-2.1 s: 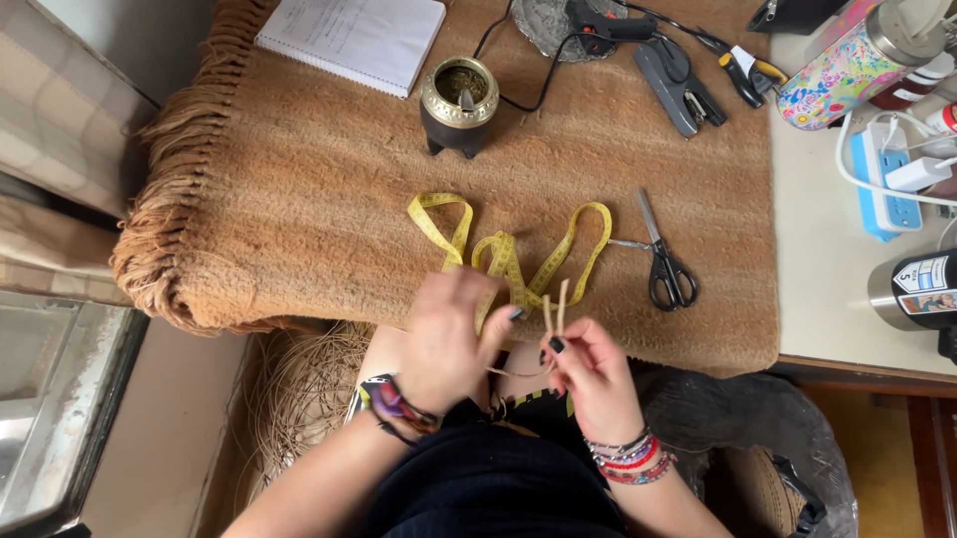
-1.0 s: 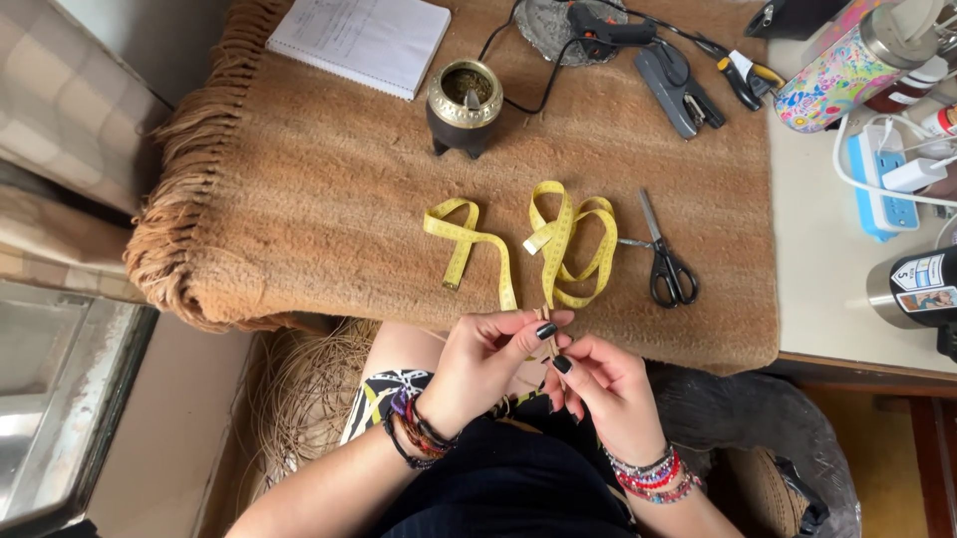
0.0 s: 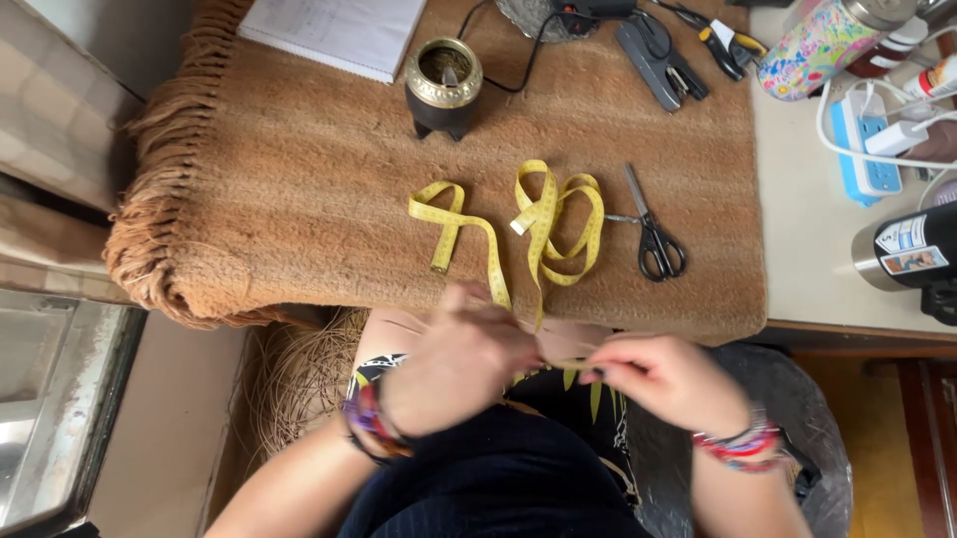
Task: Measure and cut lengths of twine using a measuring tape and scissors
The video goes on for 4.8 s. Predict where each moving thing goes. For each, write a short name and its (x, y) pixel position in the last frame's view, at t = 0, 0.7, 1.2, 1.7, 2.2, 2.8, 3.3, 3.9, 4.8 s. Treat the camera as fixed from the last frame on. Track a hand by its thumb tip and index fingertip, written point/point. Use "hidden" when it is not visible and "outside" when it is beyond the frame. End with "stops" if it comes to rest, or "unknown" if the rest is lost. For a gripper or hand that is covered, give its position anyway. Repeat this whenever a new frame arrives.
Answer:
tan twine strands: (565, 363) (571, 365) (565, 364) (556, 347) (554, 321) (556, 312) (568, 321) (561, 311) (555, 347)
left hand: (539, 364)/(531, 367) (533, 366)/(522, 382) (561, 377)/(548, 370) (475, 355)/(456, 357) (425, 328)/(419, 336) (424, 313)/(428, 316) (445, 320)/(470, 320) (411, 319)/(447, 312) (546, 390)/(528, 297)
right hand: (600, 372)/(585, 369) (618, 366)/(605, 362) (572, 363)/(560, 365) (628, 349)/(619, 341) (700, 333)/(690, 337) (700, 337)/(692, 331) (675, 341)/(663, 335) (685, 334)/(675, 323) (602, 355)/(590, 346)

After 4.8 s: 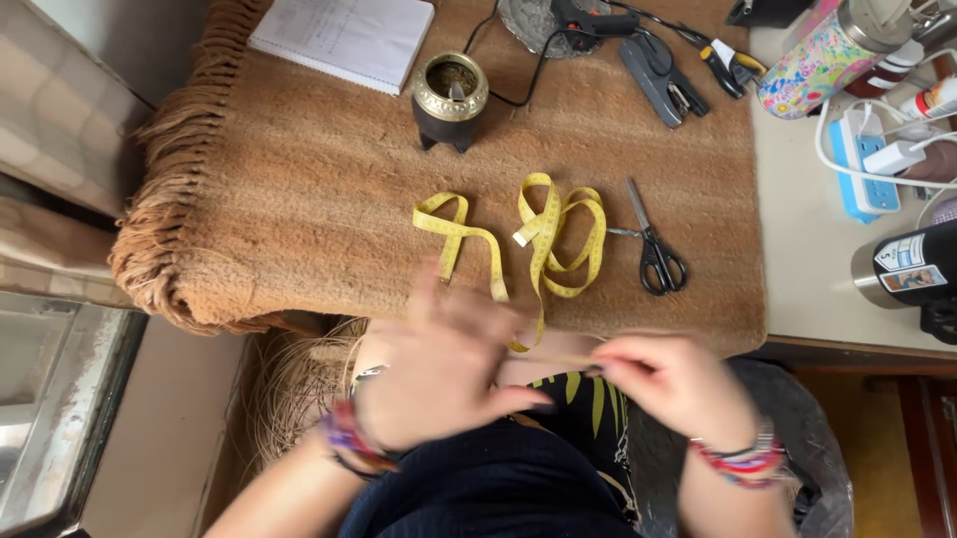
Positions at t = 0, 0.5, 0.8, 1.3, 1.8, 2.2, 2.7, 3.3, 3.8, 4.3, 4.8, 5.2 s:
tan twine strands: (556, 359) (529, 319) (573, 359) (561, 368) (560, 350) (557, 326) (566, 339) (568, 338) (567, 363) (559, 355) (550, 333) (592, 359)
left hand: (548, 402)/(531, 308) (412, 337)/(427, 300) (531, 354)/(562, 354) (572, 385)/(562, 363) (487, 347)/(488, 289) (436, 330)/(446, 321) (487, 338)/(508, 339) (490, 334)/(519, 348) (561, 365)/(556, 363) (570, 369)/(549, 324) (459, 319)/(460, 323) (603, 368)/(591, 342)
right hand: (604, 367)/(592, 358) (675, 355)/(662, 343) (602, 364)/(589, 356) (581, 365)/(576, 360) (637, 356)/(627, 346) (686, 351)/(678, 342) (630, 354)/(618, 343) (623, 351)/(609, 341) (582, 358)/(574, 353) (588, 357)/(579, 350) (649, 355)/(638, 353) (597, 358)/(601, 365)

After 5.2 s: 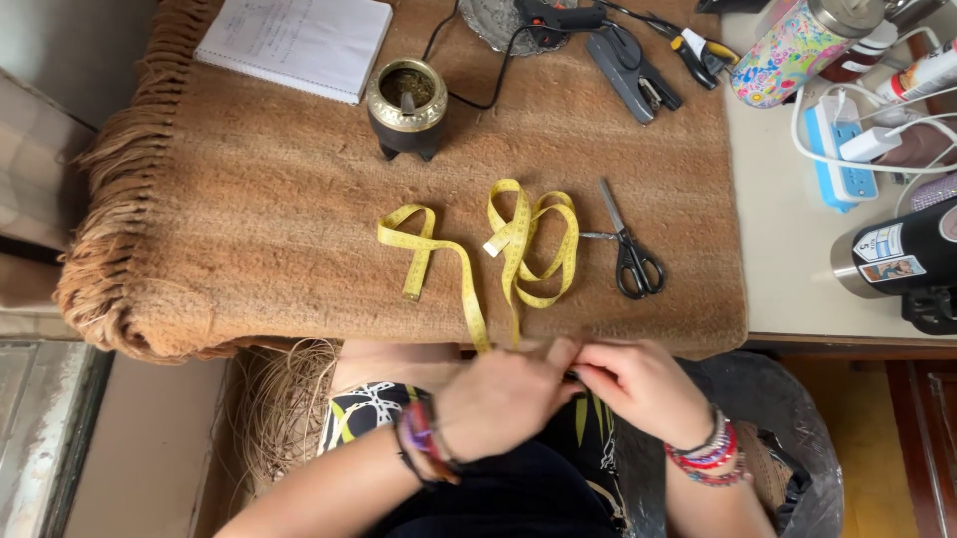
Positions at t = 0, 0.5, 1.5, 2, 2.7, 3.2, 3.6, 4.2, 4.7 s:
tan twine strands: (570, 374) (540, 319) (472, 348) (456, 336) (464, 304) (478, 294) (483, 294) (488, 299) (524, 372)
black-handled scissors: (625, 242) (621, 238) (501, 357) (503, 336) (496, 248) stops
left hand: (580, 385)/(567, 357) (520, 324)/(518, 329) (455, 358)/(469, 356) (436, 353)/(457, 368) (447, 314)/(470, 320) (460, 299)/(482, 289) (473, 303)/(496, 293) (447, 266)/(475, 257) (505, 364)/(510, 349)
right hand: (576, 371)/(580, 378) (627, 280)/(641, 247) (506, 411)/(488, 376) (514, 367)/(497, 365) (511, 323)/(499, 323) (495, 330)/(479, 325) (494, 332)/(476, 328) (534, 323)/(523, 351) (538, 366)/(528, 363)

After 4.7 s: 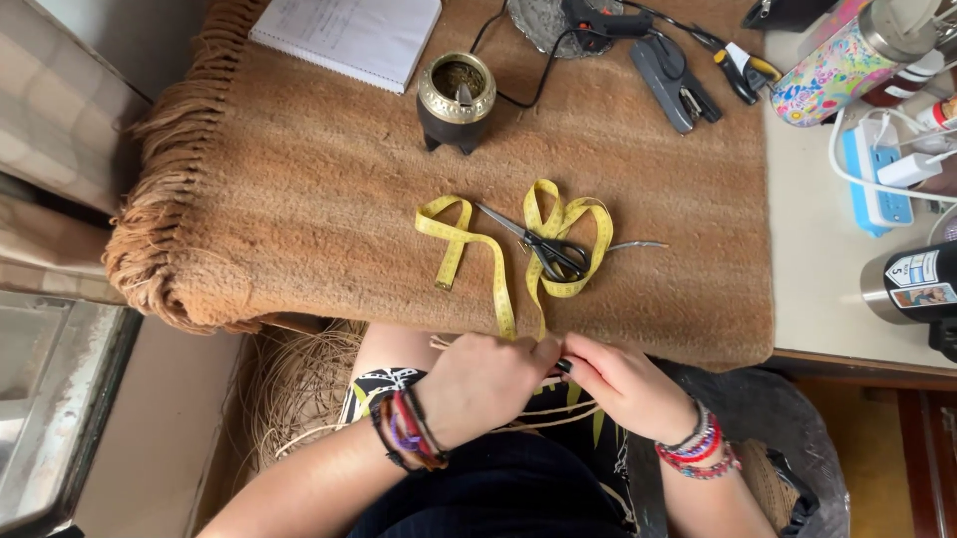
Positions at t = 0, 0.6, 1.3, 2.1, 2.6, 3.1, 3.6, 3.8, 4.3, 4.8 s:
tan twine strands: (556, 368) (547, 367) (547, 339) (545, 336) (563, 334) (572, 371) (557, 343) (576, 374) (554, 356) (556, 330)
left hand: (541, 358)/(545, 344) (481, 397)/(478, 377) (385, 354)/(433, 332) (406, 323)/(408, 309) (429, 325)/(455, 319) (579, 381)/(560, 368) (446, 352)/(472, 359) (577, 375)/(564, 368) (467, 351)/(465, 294) (420, 317)/(421, 315)
right hand: (569, 363)/(558, 360) (622, 376)/(615, 376) (685, 364)/(684, 377) (690, 366)/(680, 361) (691, 364)/(676, 362) (580, 375)/(584, 373) (668, 373)/(653, 354) (586, 378)/(584, 370) (647, 374)/(634, 358) (700, 361)/(691, 367)

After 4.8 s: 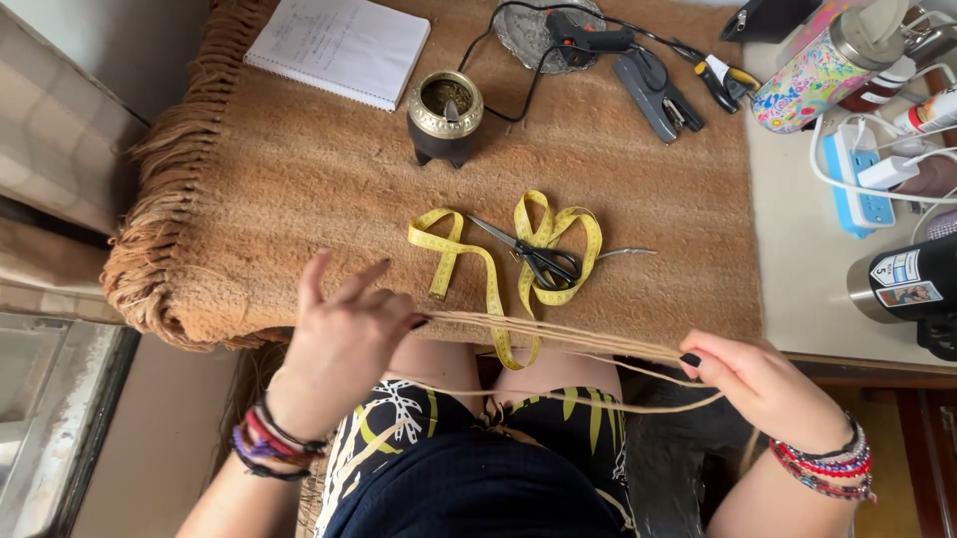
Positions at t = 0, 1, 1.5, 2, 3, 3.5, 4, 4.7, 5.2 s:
tan twine strands: (550, 333) (559, 373) (549, 348) (568, 330) (565, 371) (557, 352) (537, 325) (537, 328) (548, 368)
left hand: (415, 323)/(416, 322) (571, 388)/(551, 359) (456, 368)/(454, 303) (413, 317)/(418, 316) (550, 371)/(555, 361) (486, 374)/(501, 305) (419, 332)/(424, 320) (417, 316)/(418, 317) (564, 381)/(562, 309)
right hand: (693, 361)/(685, 368) (568, 373)/(579, 370) (677, 366)/(662, 354) (734, 361)/(723, 364) (584, 373)/(575, 370) (651, 366)/(636, 350) (654, 357)/(642, 347) (657, 363)/(648, 355) (554, 369)/(561, 378)

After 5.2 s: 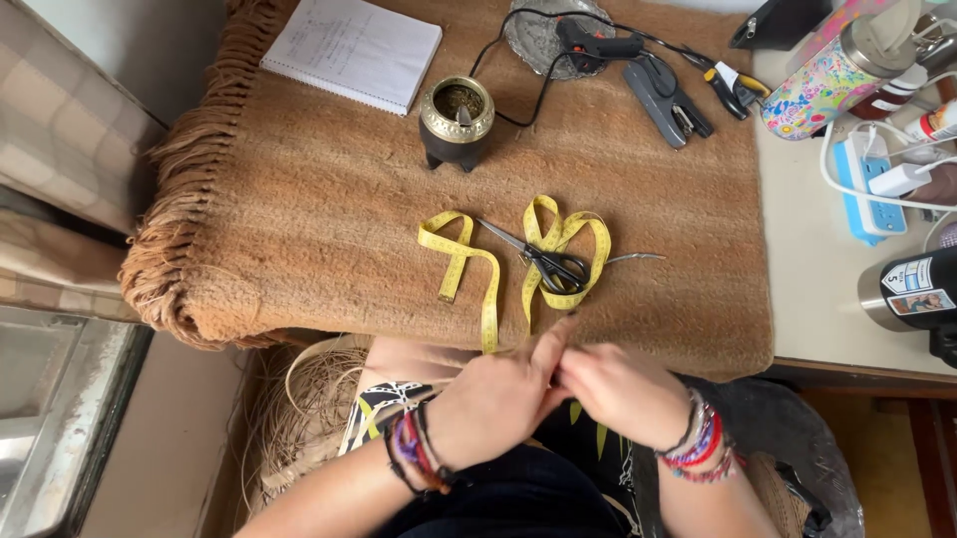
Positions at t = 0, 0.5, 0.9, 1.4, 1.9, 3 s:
tan twine strands: (556, 374) (500, 312) (460, 288) (497, 311) (514, 346) (508, 316)
black-handled scissors: (538, 257) (530, 255) (581, 216) (533, 345) (536, 354) (559, 264)
left hand: (573, 386)/(571, 315) (483, 322)/(485, 329) (445, 305)/(454, 317) (482, 328)/(485, 338) (494, 363)/(504, 390) (487, 332)/(488, 364)
right hand: (563, 375)/(569, 383) (559, 283)/(551, 251) (595, 262)/(601, 218) (532, 386)/(515, 373) (561, 396)/(533, 393) (550, 327)/(537, 321)

